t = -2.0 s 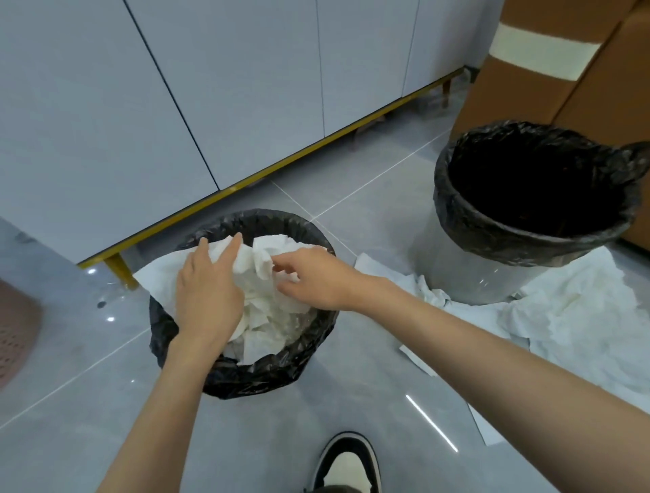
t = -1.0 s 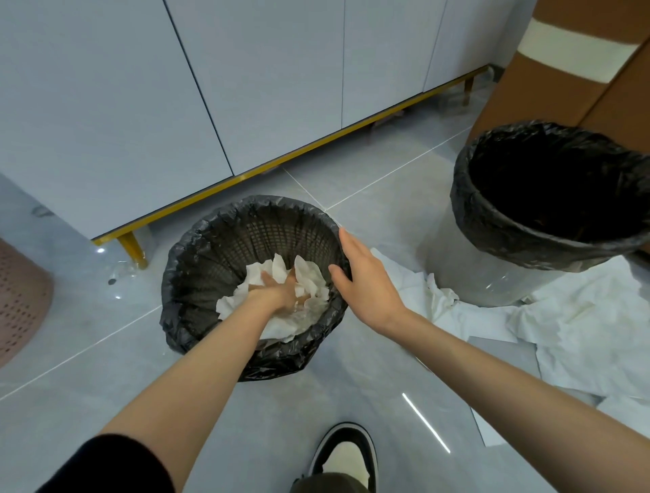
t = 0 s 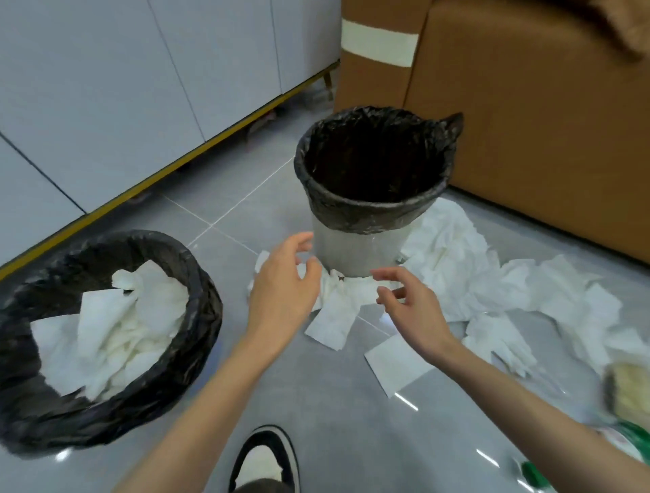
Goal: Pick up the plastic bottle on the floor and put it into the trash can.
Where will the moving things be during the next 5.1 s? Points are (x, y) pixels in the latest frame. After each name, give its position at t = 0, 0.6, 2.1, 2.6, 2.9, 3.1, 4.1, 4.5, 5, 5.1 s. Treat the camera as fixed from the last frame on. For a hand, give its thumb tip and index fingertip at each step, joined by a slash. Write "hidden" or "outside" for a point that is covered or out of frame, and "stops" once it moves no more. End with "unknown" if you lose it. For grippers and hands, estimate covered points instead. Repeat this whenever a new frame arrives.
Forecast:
clear plastic bottle with green cap: (622, 439) (622, 439) (487, 386) (488, 362) (478, 232) (434, 159) (390, 191) stops
small clear tube with white cap: hidden (571, 387) (543, 377) (546, 358) (572, 252) (530, 194) hidden hidden hidden hidden
left hand: (309, 256)/(310, 228) (500, 361)/(507, 339) (487, 345)/(487, 328) (485, 314)/(484, 297) (458, 195)/(444, 179) (402, 145)/(386, 139) (363, 194)/(360, 179) (455, 242)/(467, 223) (435, 354)/(443, 336) (427, 370)/(435, 349)
right hand: (381, 286)/(370, 273) (566, 438)/(535, 391) (536, 382)/(545, 365) (538, 365)/(556, 358) (555, 267)/(559, 262) (513, 207)/(518, 203) (424, 189)/(419, 177) (493, 253)/(487, 238) (494, 376)/(483, 347) (484, 386)/(474, 348)

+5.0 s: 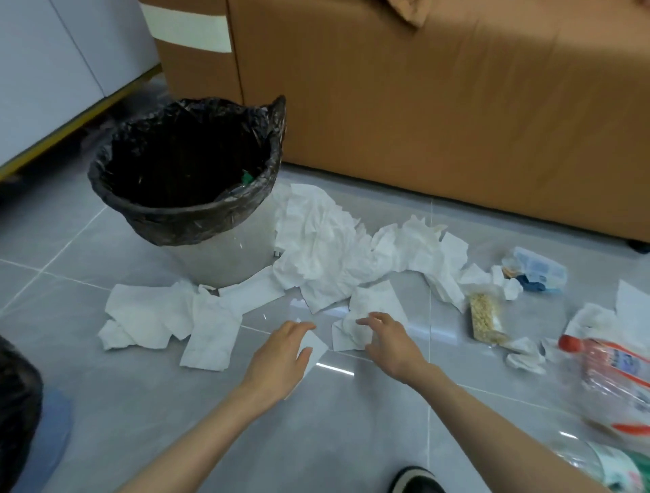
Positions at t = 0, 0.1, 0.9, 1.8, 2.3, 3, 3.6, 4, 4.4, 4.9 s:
small crumpled white tissue: (350, 331) (350, 331) (319, 356) (298, 347) (148, 295) outside hidden hidden hidden hidden
small folded white tissue: (383, 301) (383, 301) (383, 301) (381, 332) (170, 307) outside hidden hidden hidden hidden
left hand: (308, 343)/(315, 322) (307, 360)/(313, 336) (320, 358)/(318, 331) (298, 341)/(290, 328) (163, 295)/(153, 289) outside outside (99, 305)/(101, 267) (229, 320)/(237, 299) (284, 372)/(288, 338)
right hand: (370, 342)/(359, 318) (364, 355)/(352, 321) (326, 370)/(337, 352) (380, 356)/(374, 339) (215, 307)/(206, 297) outside outside (174, 312)/(161, 306) (300, 341)/(292, 329) (311, 385)/(297, 361)

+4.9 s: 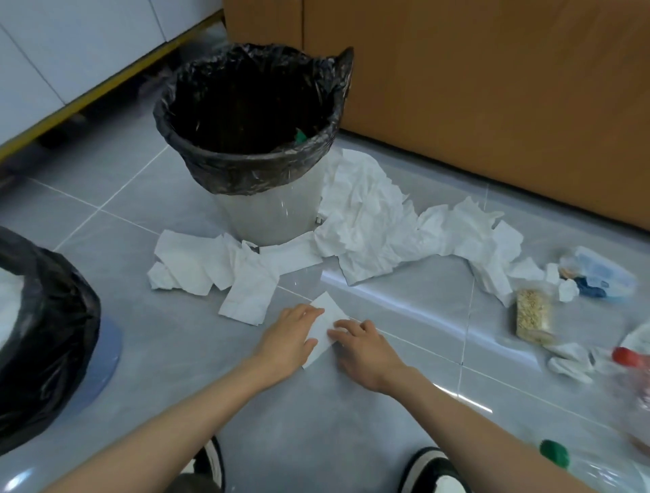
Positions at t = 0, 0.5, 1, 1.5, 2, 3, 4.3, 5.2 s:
flat square white tissue: (323, 323) (327, 330) (306, 289) (297, 283) (302, 337) outside hidden hidden
large rectangular white tissue: (364, 264) (364, 264) (363, 262) (363, 302) (335, 353) outside hidden hidden
folded rectangular white tissue: (250, 295) (250, 295) (250, 295) (250, 295) (250, 295) (250, 295) (250, 295) (295, 320)
left hand: (317, 334)/(323, 303) (310, 345)/(313, 344) (297, 295)/(309, 285) (276, 285)/(291, 266) (284, 329)/(312, 332) outside (191, 270)/(200, 248) (264, 284)/(279, 263)
right hand: (341, 351)/(328, 327) (372, 305)/(363, 288) (378, 272)/(376, 257) (372, 288)/(382, 275) (351, 387)/(335, 331) outside (257, 312)/(246, 295) (307, 334)/(287, 308)

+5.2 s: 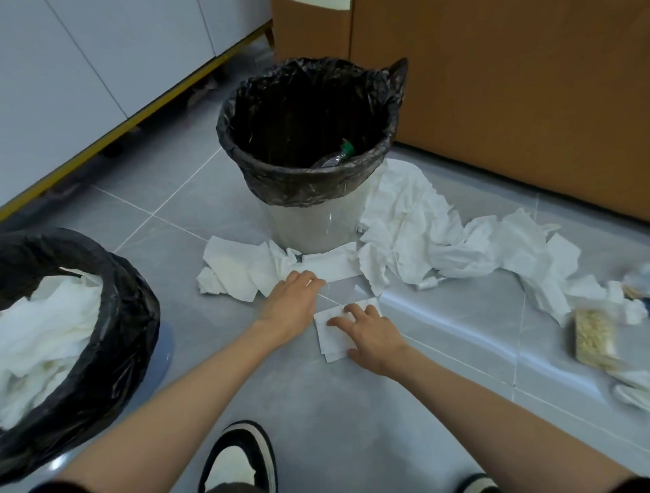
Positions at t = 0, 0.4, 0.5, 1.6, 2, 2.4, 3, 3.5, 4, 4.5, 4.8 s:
folded rectangular white tissue: (338, 330) (359, 349) (362, 350) (304, 273) (96, 254) (66, 269) hidden hidden hidden hidden hidden
long white tissue strip: (331, 264) (342, 263) (343, 275) (272, 243) (67, 234) (38, 284) hidden hidden hidden hidden hidden
crumpled white tissue wad: (373, 266) (373, 266) (373, 266) (373, 266) (373, 266) (373, 266) (373, 266) (373, 266) (373, 266) (373, 289) (355, 306)
left hand: (310, 293)/(324, 273) (325, 283)/(342, 254) (329, 279)/(336, 252) (274, 251)/(272, 244) (61, 240)/(74, 227) (15, 322)/(36, 274) (106, 313)/(119, 313) (121, 239)/(120, 208) (290, 295)/(294, 272) (321, 292)/(322, 265) (344, 313)/(356, 277)
right hand: (352, 345)/(331, 318) (380, 348)/(363, 331) (381, 351)/(365, 334) (310, 277)/(316, 269) (102, 239)/(92, 237) (109, 299)/(66, 295) (204, 281)/(172, 281) (305, 282)/(281, 277) (386, 293)/(371, 283) (384, 318)/(369, 301) (377, 319)/(358, 315)

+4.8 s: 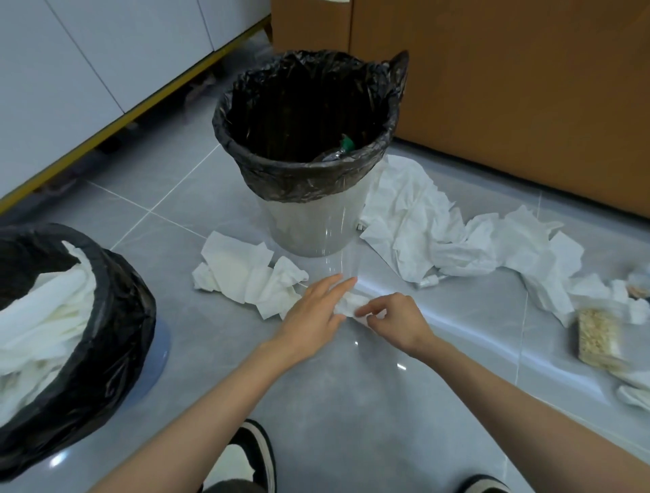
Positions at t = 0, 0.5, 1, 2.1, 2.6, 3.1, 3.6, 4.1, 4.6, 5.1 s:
crumpled white tissue wad: (352, 304) (310, 324) (273, 341) outside (5, 282) hidden hidden hidden hidden hidden
creased white tissue: (278, 287) (278, 287) (274, 293) (259, 318) (259, 318) (259, 318) (284, 309) (318, 315) (375, 288) (361, 261)
wrinkled white tissue: (465, 251) (465, 251) (465, 251) (465, 251) (465, 251) (465, 251) (465, 251) (465, 251) (457, 259) (406, 236)
left hand: (342, 311)/(354, 275) (298, 318)/(300, 297) (260, 334)/(263, 312) outside outside (205, 274)/(216, 242) (283, 328)/(287, 291) (312, 318)/(319, 306) (368, 287)/(379, 273) (357, 264)/(364, 248)
right hand: (375, 317)/(355, 313) (323, 301)/(316, 293) (293, 296)/(285, 281) (31, 266)/outside (120, 256)/(92, 237) (265, 292)/(251, 283) (321, 338)/(310, 330) (408, 292)/(396, 280) (467, 281)/(452, 272) (412, 250)/(427, 233)

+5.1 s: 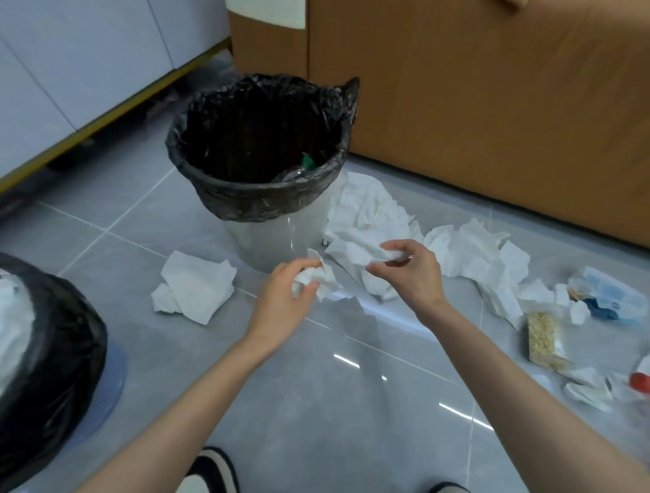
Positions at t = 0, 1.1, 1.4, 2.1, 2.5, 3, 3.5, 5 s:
creased white tissue: (317, 278) outside outside hidden hidden hidden hidden hidden
wrinkled white tissue: (364, 250) outside (28, 329) hidden hidden hidden hidden hidden
wide white tissue sheet: (195, 286) (195, 286) (195, 286) (195, 286) (195, 286) (195, 286) (191, 280) (281, 339)
thin white tissue: hidden hidden hidden hidden hidden hidden (359, 274) (331, 284)
left hand: (315, 280)/(322, 263) outside (13, 342)/(14, 297) (66, 365)/(75, 329) outside/(6, 282) (149, 271)/(151, 244) (201, 318)/(199, 296) (261, 348)/(272, 313)
right hand: (368, 264)/(381, 247) outside (8, 313)/(3, 277) (5, 315)/outside (68, 290)/(63, 266) (200, 277)/(192, 262) (274, 292)/(266, 281) (340, 299)/(342, 309)

